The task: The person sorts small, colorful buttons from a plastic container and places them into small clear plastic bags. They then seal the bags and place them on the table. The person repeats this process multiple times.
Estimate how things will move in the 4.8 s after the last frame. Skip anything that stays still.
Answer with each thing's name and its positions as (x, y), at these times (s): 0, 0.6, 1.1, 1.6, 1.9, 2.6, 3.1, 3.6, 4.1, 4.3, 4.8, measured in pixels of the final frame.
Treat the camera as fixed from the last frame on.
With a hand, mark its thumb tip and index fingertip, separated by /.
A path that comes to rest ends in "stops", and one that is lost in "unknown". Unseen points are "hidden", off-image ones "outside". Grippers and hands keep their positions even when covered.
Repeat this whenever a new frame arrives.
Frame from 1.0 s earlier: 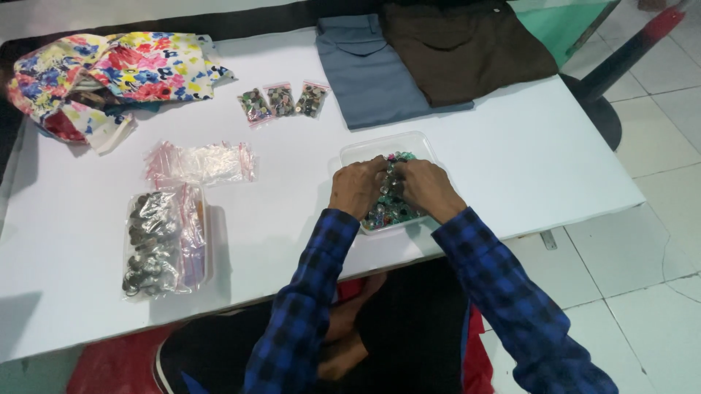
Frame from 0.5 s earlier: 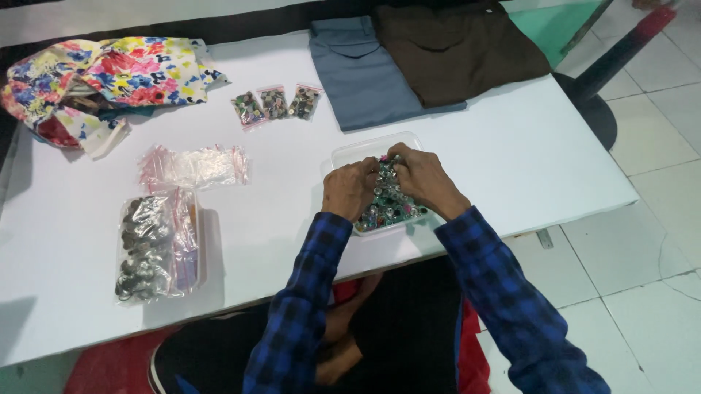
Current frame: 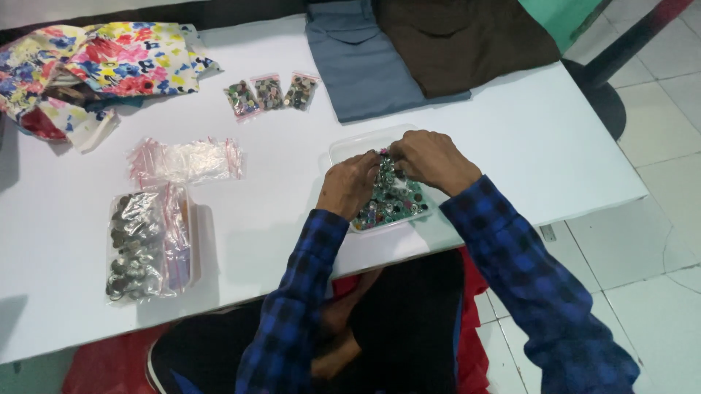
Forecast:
small dark round button: hidden hidden hidden hidden hidden hidden hidden hidden (276, 199) (271, 217) (278, 219)
small dark round button: hidden hidden hidden hidden hidden hidden hidden hidden (282, 199) (277, 217) (282, 218)
left hand: (376, 170)/(378, 165) (374, 169)/(374, 163) (374, 170)/(372, 165) (376, 166)/(373, 163) (373, 160)/(373, 156) (361, 160)/(362, 155) (361, 159)/(361, 154) (364, 157)/(366, 156) (278, 202)/(273, 197) (272, 217)/(268, 214) (279, 222)/(281, 216)
right hand: (398, 163)/(404, 159) (399, 197)/(399, 185) (401, 180)/(402, 175) (392, 191)/(389, 180) (402, 172)/(402, 163) (375, 178)/(375, 172) (395, 161)/(388, 157) (373, 152)/(365, 145) (288, 200)/(282, 197) (280, 216)/(281, 216) (287, 219)/(284, 214)

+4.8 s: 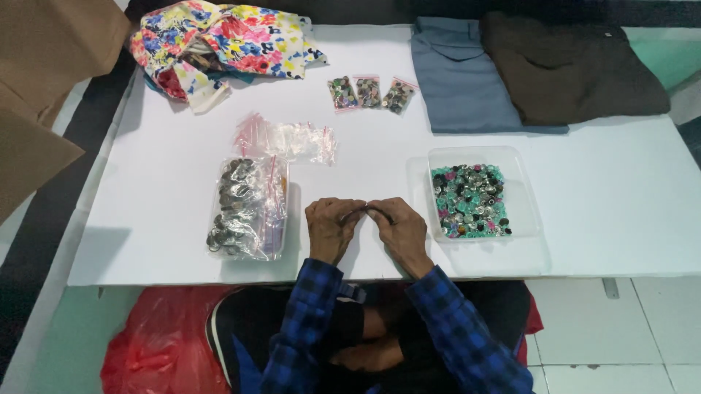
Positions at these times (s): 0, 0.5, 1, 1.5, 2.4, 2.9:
left hand: (360, 211)/(364, 206) (358, 210)/(366, 203) (359, 214)/(362, 201) (423, 193)/(430, 184) (437, 168)/(441, 165) (432, 171)/(443, 168)
right hand: (372, 210)/(369, 205) (376, 207)/(373, 201) (376, 207)/(379, 197) (465, 184)/(461, 178) (453, 184)/(447, 181) (463, 188)/(457, 188)

